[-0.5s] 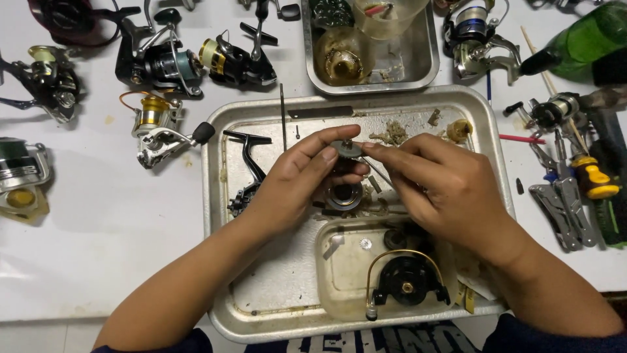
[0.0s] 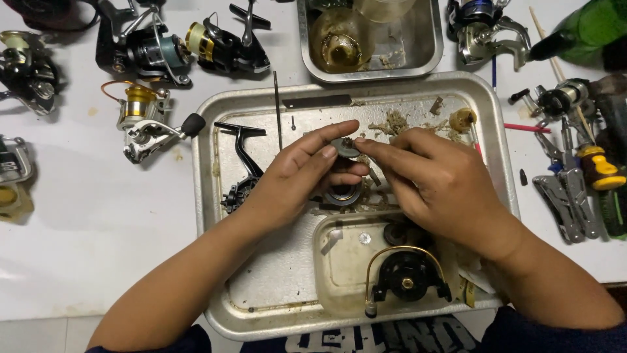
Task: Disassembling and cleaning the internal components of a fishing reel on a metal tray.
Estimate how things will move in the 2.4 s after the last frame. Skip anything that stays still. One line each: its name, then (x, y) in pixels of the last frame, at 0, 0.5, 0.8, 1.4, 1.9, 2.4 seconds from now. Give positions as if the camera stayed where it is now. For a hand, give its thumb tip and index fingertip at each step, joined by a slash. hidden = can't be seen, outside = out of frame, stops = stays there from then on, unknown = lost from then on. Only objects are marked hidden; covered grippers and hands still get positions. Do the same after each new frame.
left hand: (338, 152)/(358, 125) (344, 163)/(360, 136) (345, 162)/(360, 138) (344, 161)/(360, 139) (346, 163)/(360, 139) (349, 165)/(358, 137)
right hand: (396, 163)/(361, 141) (392, 162)/(359, 149) (390, 162)/(358, 148) (388, 164)/(362, 145) (387, 162)/(360, 145) (384, 158)/(358, 142)

